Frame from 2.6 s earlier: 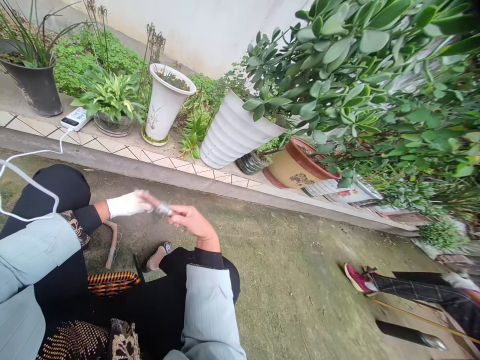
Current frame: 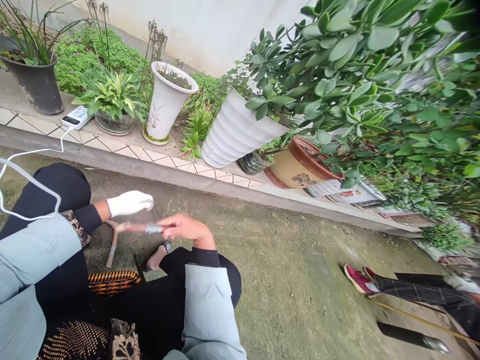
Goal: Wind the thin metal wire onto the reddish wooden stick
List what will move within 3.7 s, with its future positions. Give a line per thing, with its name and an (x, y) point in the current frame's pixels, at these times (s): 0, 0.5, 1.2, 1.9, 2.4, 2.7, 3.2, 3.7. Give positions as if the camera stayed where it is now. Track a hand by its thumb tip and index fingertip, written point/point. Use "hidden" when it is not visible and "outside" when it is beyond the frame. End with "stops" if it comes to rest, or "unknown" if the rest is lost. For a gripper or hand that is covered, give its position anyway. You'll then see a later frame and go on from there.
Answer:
reddish wooden stick: (152, 229) (176, 199) (184, 203) (177, 200) (149, 236) (190, 197) (160, 235) (168, 212)
thin metal wire: (152, 216) (166, 209) (167, 205) (165, 208) (153, 223) (170, 204) (156, 224) (160, 216)
left hand: (152, 207)/(148, 212) (155, 225)/(149, 231) (156, 217)/(151, 223) (153, 222)/(148, 228) (152, 216)/(146, 220) stops
right hand: (165, 235)/(161, 233) (178, 208)/(176, 208) (180, 205)/(178, 206) (175, 205)/(174, 207) (163, 239)/(162, 239) (186, 198)/(185, 198) (166, 237)/(165, 236) (171, 221)/(169, 222)

